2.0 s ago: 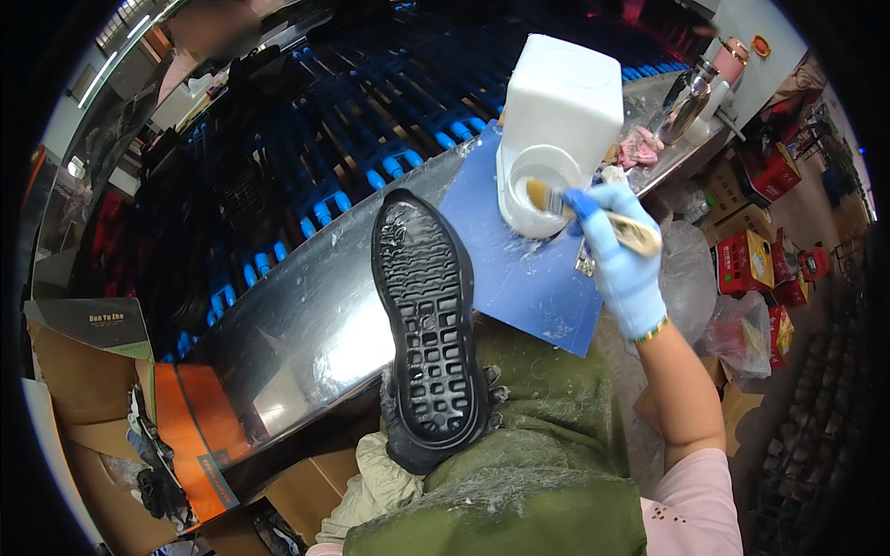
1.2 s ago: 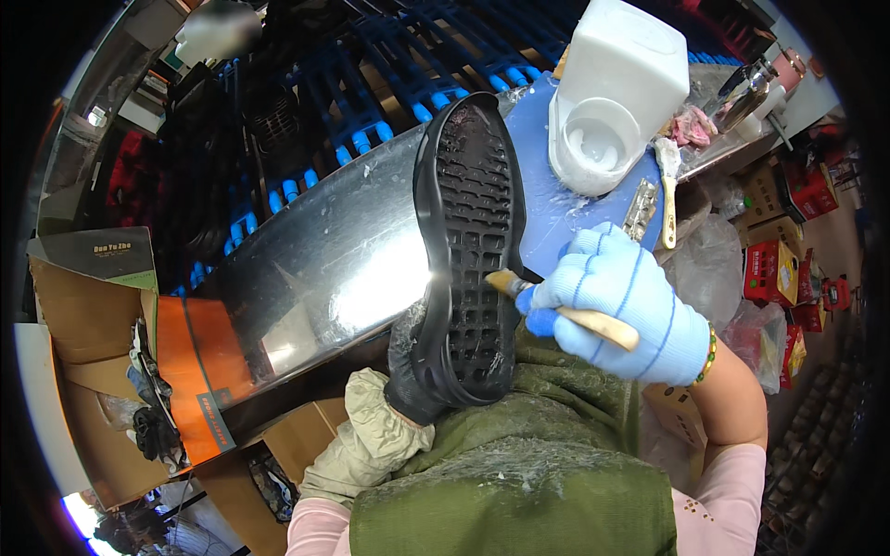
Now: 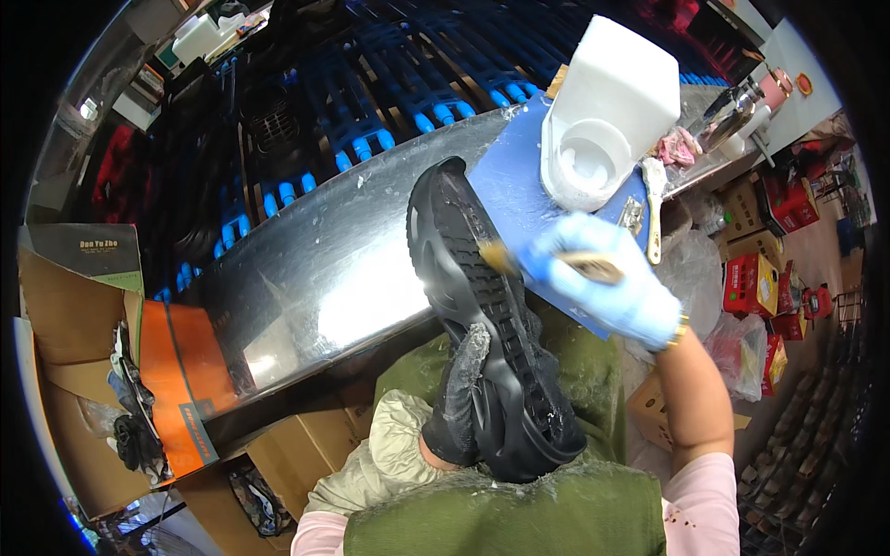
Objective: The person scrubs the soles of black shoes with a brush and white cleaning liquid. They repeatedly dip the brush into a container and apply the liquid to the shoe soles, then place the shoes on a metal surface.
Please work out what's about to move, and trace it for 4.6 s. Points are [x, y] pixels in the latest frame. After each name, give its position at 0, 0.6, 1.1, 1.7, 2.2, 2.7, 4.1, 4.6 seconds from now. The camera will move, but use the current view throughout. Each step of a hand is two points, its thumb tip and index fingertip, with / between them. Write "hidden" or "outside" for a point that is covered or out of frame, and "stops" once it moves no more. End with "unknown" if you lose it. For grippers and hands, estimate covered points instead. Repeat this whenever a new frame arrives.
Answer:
black shoe sole: [489, 320] [456, 329] [466, 286] [439, 276] [384, 235] [462, 297] [464, 326] [467, 328]
wooden-handled brush: [549, 263] [491, 243] [532, 250] [560, 328] [556, 335] [579, 337] [512, 165] [510, 396]
left hand: [466, 342]/[520, 327] [425, 324]/[493, 313] [436, 303]/[484, 294] [417, 291]/[460, 281] [380, 305]/[429, 264] [432, 299]/[499, 280] [429, 317]/[507, 318] [441, 345]/[507, 341]
right hand: [532, 261]/[531, 257] [483, 249]/[478, 247] [527, 274]/[512, 263] [561, 307]/[557, 310] [553, 320]/[551, 331] [572, 317]/[567, 325] [492, 185]/[490, 178] [497, 369]/[498, 377]

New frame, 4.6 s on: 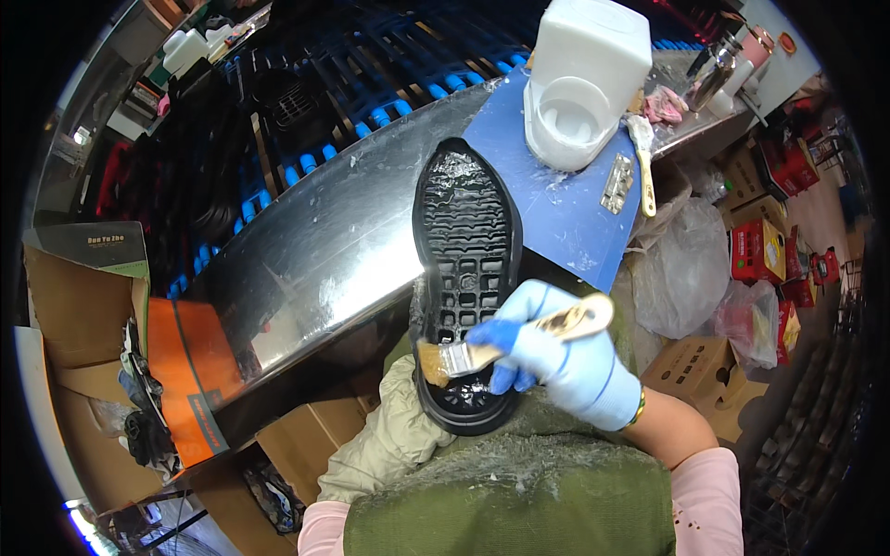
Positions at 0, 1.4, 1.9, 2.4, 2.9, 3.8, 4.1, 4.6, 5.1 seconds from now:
black shoe sole: [467, 282] [448, 278] [418, 303] [393, 301] [382, 291] [453, 233] [452, 233] [465, 227] [479, 241]
wooden-handled brush: [512, 341] [537, 255] [631, 163] [571, 315] [651, 243] [595, 204] [520, 263] [613, 224] [504, 204]
left hand: [442, 301]/[509, 295] [398, 310]/[472, 283] [373, 315]/[459, 281] [354, 324]/[445, 288] [341, 318]/[437, 280] [414, 280]/[493, 263] [441, 271]/[505, 284] [473, 304]/[474, 249] [477, 316]/[506, 301]
right hand: [496, 312]/[499, 322] [497, 259]/[494, 252] [587, 149]/[612, 156] [521, 295]/[565, 301] [590, 259]/[600, 236] [619, 166]/[593, 179] [515, 223]/[510, 250] [641, 214]/[608, 200] [568, 182]/[500, 171]

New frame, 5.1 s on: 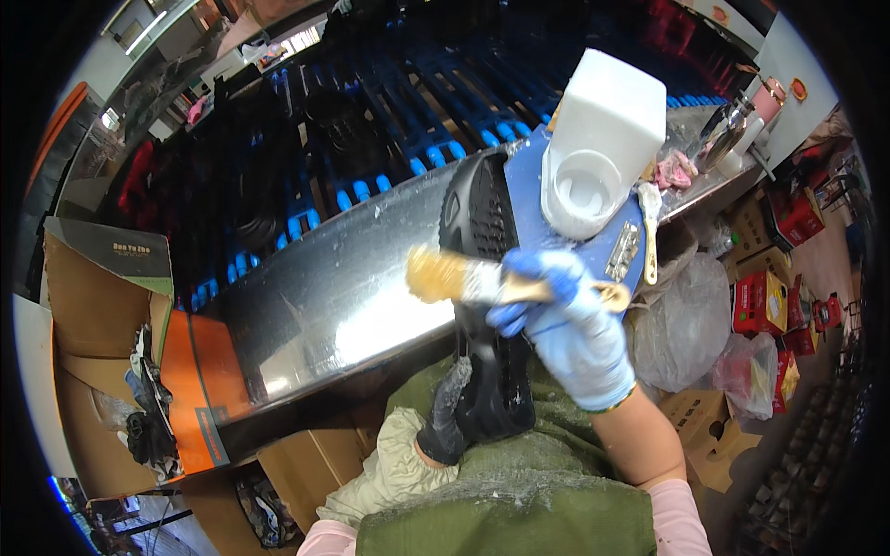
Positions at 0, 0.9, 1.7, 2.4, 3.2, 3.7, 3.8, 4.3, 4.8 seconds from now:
black shoe sole: [489, 306] [490, 308] [493, 336] [527, 174] [257, 153] [281, 148] [281, 148] hidden hidden
wooden-handled brush: [515, 286] [542, 131] [444, 171] [605, 53] stops
black shoe sole: [341, 132] [341, 132] [341, 132] [341, 132] [341, 132] [341, 132] [341, 132] [341, 132] [434, 102]
left hand: [481, 371]/[509, 359] [468, 361]/[499, 351] [475, 366]/[504, 356] [427, 215]/[481, 200] [286, 171]/[277, 157] [231, 199]/[243, 214] [247, 200]/[257, 218] [360, 125]/[357, 143] [411, 118]/[405, 130]
right hand: [571, 272]/[514, 254] [604, 123]/[547, 102] [483, 144]/[434, 145] [610, 38]/[589, 40] [626, 44]/[607, 44] [619, 47]/[600, 46] [617, 47]/[601, 46] stops

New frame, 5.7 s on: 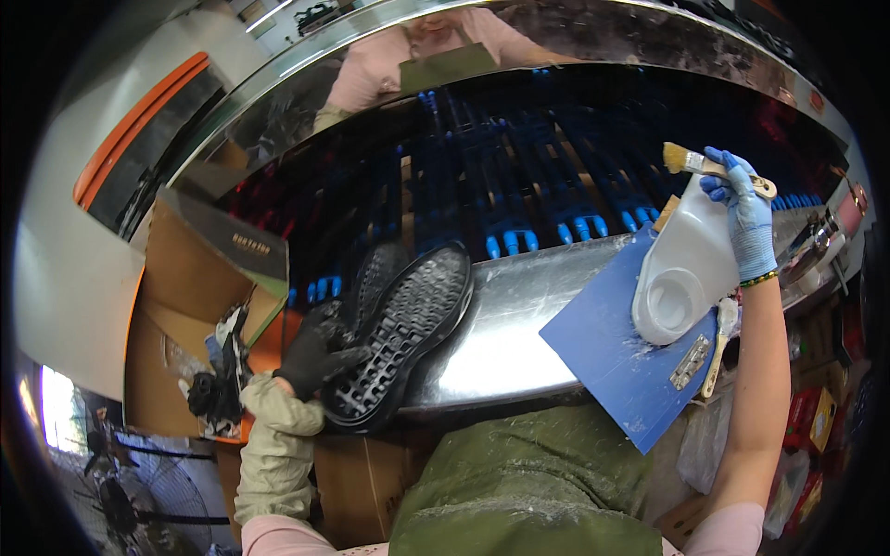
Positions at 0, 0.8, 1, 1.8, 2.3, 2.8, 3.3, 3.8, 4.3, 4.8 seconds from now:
wooden-handled brush: [719, 171] [727, 152] [723, 150] [722, 150] [725, 153] [727, 154] [728, 156] [726, 158] [725, 156] [719, 315]
black shoe sole: [400, 334] [480, 334] [480, 334] [480, 334] [480, 334] [480, 334] [480, 334] [480, 334] [480, 334] [481, 372]
black shoe sole: [359, 299] [375, 331] stops
black smartphone: hidden [238, 374] [238, 374] [231, 362] [293, 413] [309, 397] [318, 390] [304, 384] stops
left hand: [362, 348]/[357, 324] [396, 488]/[385, 477] [396, 482]/[385, 472] [234, 394]/[224, 378] [302, 442]/[289, 426] [347, 431]/[312, 410] [318, 429]/[336, 424] [299, 423]/[309, 421] [420, 441]/[447, 434] [464, 427]/[507, 430]
right hand: [729, 156]/[715, 149] [744, 151]/[729, 135] [744, 149]/[725, 134] [739, 150]/[724, 137] [743, 155]/[731, 136] [746, 157]/[732, 140] [751, 159]/[736, 141] [745, 169]/[738, 146] [753, 159]/[735, 140] [735, 316]/[714, 292]

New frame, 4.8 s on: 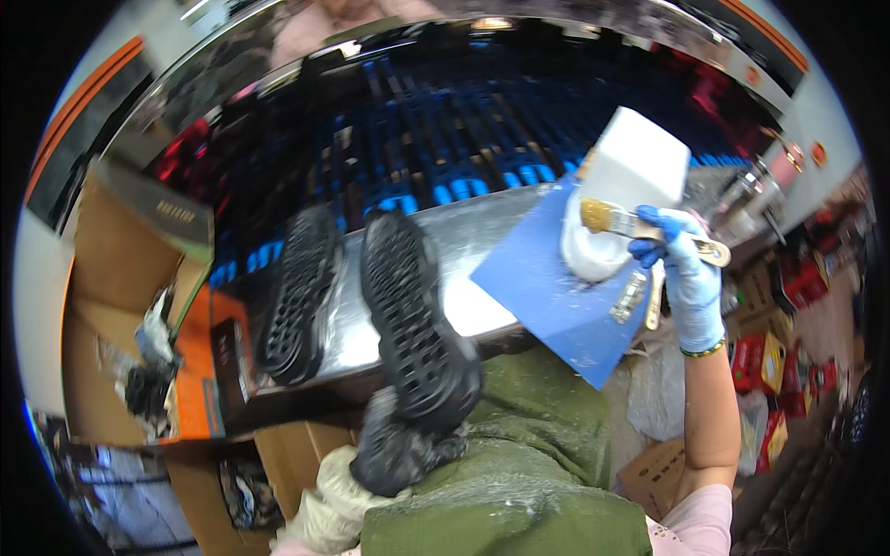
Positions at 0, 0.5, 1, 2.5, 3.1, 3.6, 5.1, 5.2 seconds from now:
wooden-handled brush: [654, 232] [630, 239] [524, 257] [517, 325] [612, 282] [628, 268] [506, 275] [508, 291]
black shoe sole: [414, 317] [425, 328] [452, 349] [461, 342] [464, 328] [470, 320] [489, 353] [490, 353]
left hand: [405, 380]/[451, 377] [375, 357]/[456, 348] [408, 372]/[471, 375] [448, 362]/[507, 361] [429, 354]/[489, 353] [423, 341]/[489, 341] [466, 374]/[490, 364] [471, 373]/[493, 364]
right hand: [671, 229]/[645, 213] [613, 229]/[614, 237] [530, 242]/[515, 247] [528, 304]/[521, 309] [617, 266]/[611, 272] [648, 254]/[631, 249] [515, 294]/[511, 281] [513, 308]/[507, 294]

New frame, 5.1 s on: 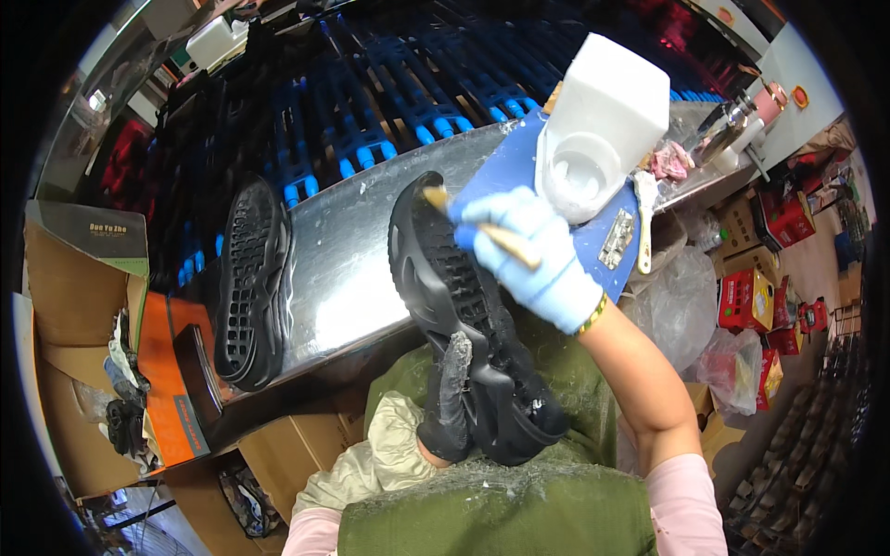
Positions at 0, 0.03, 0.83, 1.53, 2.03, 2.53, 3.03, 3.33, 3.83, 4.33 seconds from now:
wooden-handled brush: [480, 227] [484, 246] [474, 241] [503, 358] [562, 284] [590, 303] [530, 370] [644, 245] [350, 173] [516, 201]
black shoe sole: [470, 320] [471, 321] [453, 332] [439, 313] [426, 283] [351, 239] [409, 271] [445, 281] [490, 345] [449, 358]
left hand: [447, 347]/[473, 332] [452, 345]/[477, 332] [411, 328]/[469, 318] [428, 325]/[468, 318] [440, 316]/[429, 259] [357, 296]/[393, 263] [394, 316]/[434, 291] [422, 304]/[464, 286] [453, 350]/[498, 343] [402, 384]/[443, 373]
right hand: [493, 249]/[487, 234] [492, 265]/[483, 250] [477, 234]/[463, 220] [494, 354]/[481, 356] [529, 307]/[523, 299] [567, 292]/[564, 296] [570, 331]/[545, 341] [655, 259]/[621, 223] [360, 256]/[319, 237] [501, 204]/[473, 202]

